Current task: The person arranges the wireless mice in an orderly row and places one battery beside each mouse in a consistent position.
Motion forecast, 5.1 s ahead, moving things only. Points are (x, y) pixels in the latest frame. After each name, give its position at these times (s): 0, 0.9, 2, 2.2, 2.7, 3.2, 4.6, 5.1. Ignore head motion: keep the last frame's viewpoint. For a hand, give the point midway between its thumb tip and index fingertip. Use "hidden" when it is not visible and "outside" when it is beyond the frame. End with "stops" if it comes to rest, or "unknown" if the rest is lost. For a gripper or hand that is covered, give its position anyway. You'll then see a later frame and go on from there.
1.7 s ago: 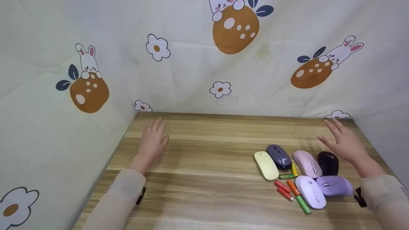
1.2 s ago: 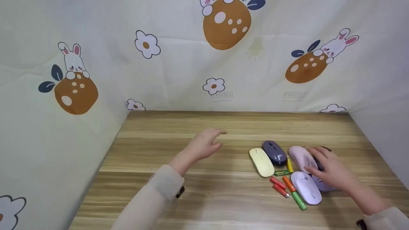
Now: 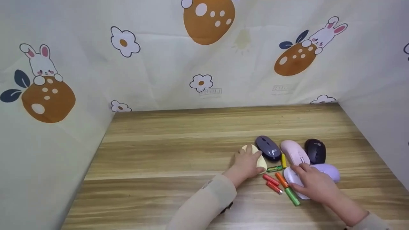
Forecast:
pale yellow wireless mouse: (256, 159) (255, 159) (250, 158) (242, 155) (206, 146) (166, 145) stops
left hand: (262, 162) (253, 151) (251, 153) (245, 151) (209, 142) (168, 142) (161, 146) (162, 147)

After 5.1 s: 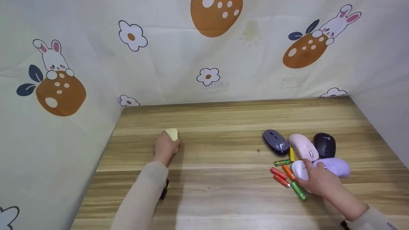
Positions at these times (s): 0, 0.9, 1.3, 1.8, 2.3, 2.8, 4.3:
white wireless mouse: (305, 176) (305, 176) (306, 175) (306, 170) (266, 148) (220, 138) (209, 141)
left hand: (170, 140) (157, 134) (153, 141) (149, 145) (148, 147) (158, 147) (153, 146)
right hand: (298, 173) (295, 172) (295, 173) (298, 166) (260, 143) (216, 136) (207, 133)

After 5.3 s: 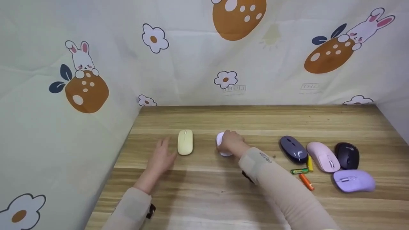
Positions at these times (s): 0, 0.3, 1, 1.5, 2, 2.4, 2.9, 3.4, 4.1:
right hand: (221, 144) (220, 144) (221, 136) (216, 144) (219, 149) (221, 151) (220, 149) (235, 120) unknown

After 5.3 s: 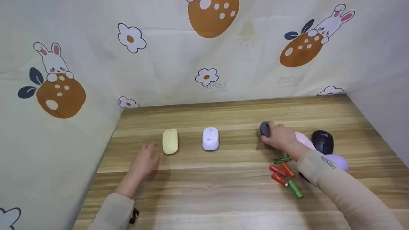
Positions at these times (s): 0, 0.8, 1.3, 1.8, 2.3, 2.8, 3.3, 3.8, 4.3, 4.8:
purple wireless mouse: (332, 164) (332, 164) (332, 164) (332, 164) (332, 164) (332, 164) (329, 165) (328, 168) (305, 161) (261, 163)
left hand: (155, 151) (154, 151) (154, 151) (154, 152) (152, 151) (150, 151) (149, 156) (162, 153) (168, 145) (172, 142)
right hand: (263, 132) (258, 131) (257, 132) (258, 132) (264, 125) (314, 128) (327, 166) (322, 170) (296, 159) (253, 158)

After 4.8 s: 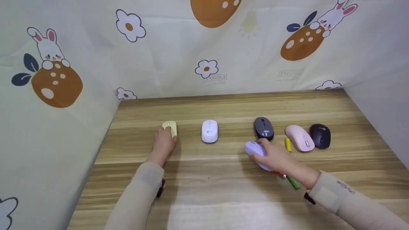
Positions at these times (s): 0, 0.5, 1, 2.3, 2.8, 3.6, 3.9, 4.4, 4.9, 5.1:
purple wireless mouse: (261, 155) (214, 161) (211, 166) (212, 168) (212, 168) (212, 167) (213, 167) (212, 166) (173, 160) (165, 166)
left hand: (171, 134) (170, 135) (170, 135) (188, 130) (230, 149) (215, 164) (216, 165) (217, 163) (179, 152) (168, 157)
right hand: (252, 150) (210, 156) (203, 160) unknown

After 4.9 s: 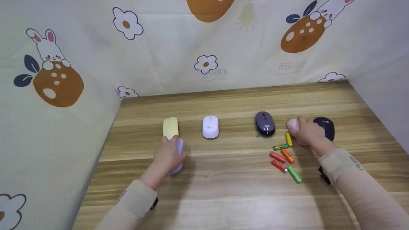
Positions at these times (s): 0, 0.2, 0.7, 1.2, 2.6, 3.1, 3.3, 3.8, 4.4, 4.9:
purple wireless mouse: (174, 156) (166, 162) (167, 167) stops
pink wireless mouse: (300, 132) (300, 132) (300, 132) (300, 132) (300, 132) (300, 132) (300, 132) (302, 131) (250, 146) (217, 167)
left hand: (179, 148) (169, 154) (169, 159) (169, 160) (172, 160) (163, 155) (161, 155) (165, 156) (168, 159) (168, 159)
right hand: (292, 125) (292, 125) (291, 125) (291, 125) (292, 125) (293, 127) (294, 128) (294, 126) (243, 140) (210, 164)

